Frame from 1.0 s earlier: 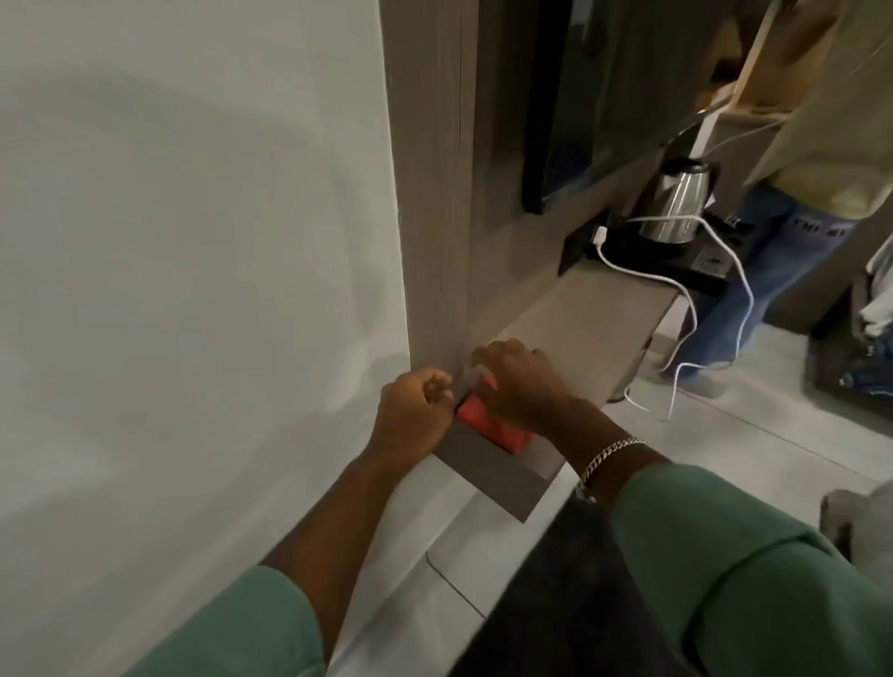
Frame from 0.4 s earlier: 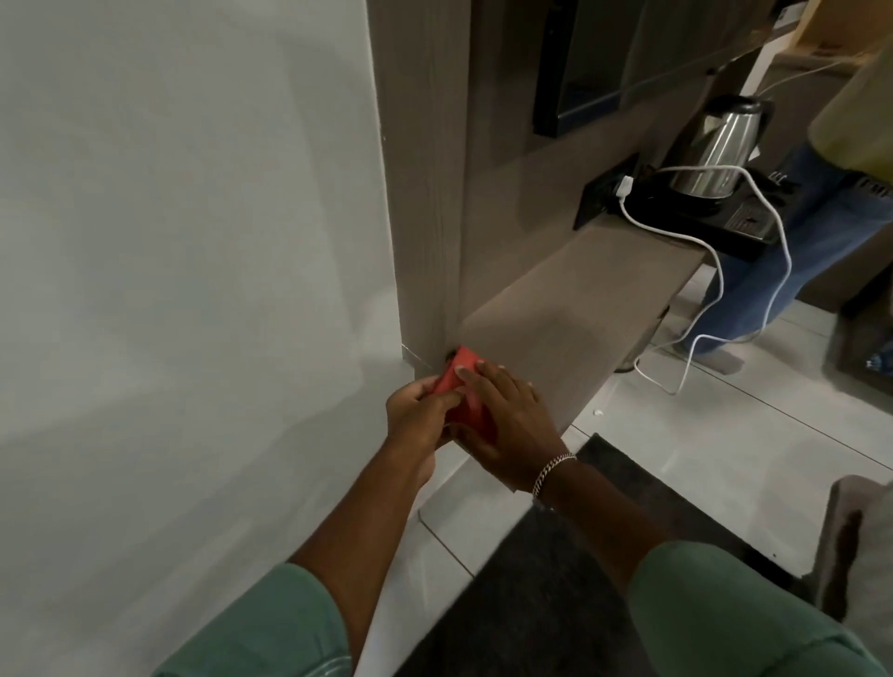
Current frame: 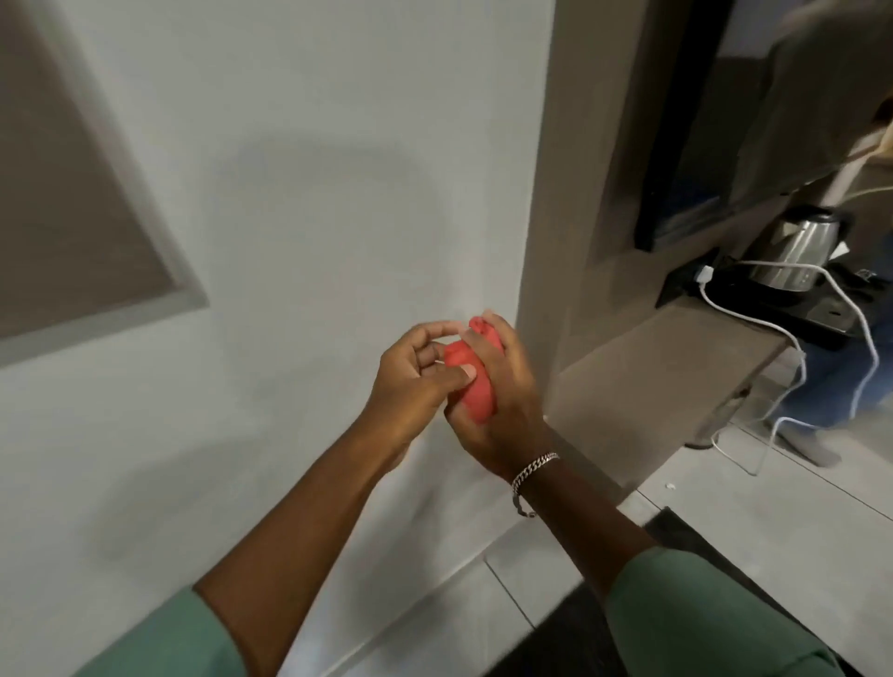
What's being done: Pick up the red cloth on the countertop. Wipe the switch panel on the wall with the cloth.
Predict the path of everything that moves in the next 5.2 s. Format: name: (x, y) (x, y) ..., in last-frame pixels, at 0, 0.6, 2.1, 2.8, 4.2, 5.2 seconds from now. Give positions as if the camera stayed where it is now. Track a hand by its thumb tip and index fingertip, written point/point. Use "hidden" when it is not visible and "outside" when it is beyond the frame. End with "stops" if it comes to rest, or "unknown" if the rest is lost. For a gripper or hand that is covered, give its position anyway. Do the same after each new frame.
red cloth: (473, 371) outside outside outside outside outside
right hand: (452, 392)/(464, 328) outside outside outside outside unknown

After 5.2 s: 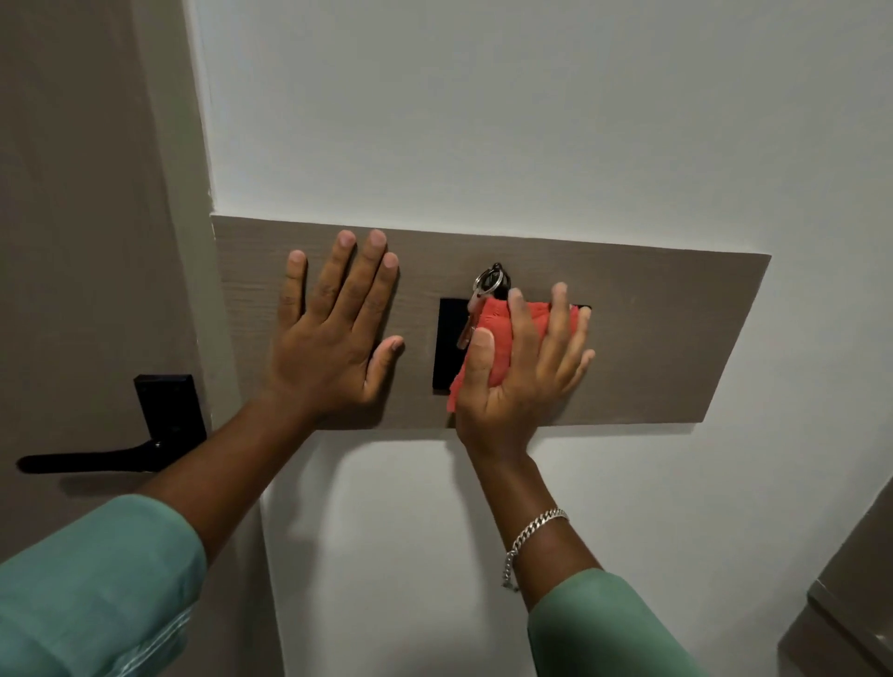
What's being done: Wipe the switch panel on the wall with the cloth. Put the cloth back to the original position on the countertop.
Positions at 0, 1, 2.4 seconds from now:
red cloth: (505, 346) (514, 355) outside
left hand: (395, 327)/(381, 250) (452, 407)/(441, 378) outside
right hand: (490, 326)/(516, 290) (473, 379)/(506, 315) outside

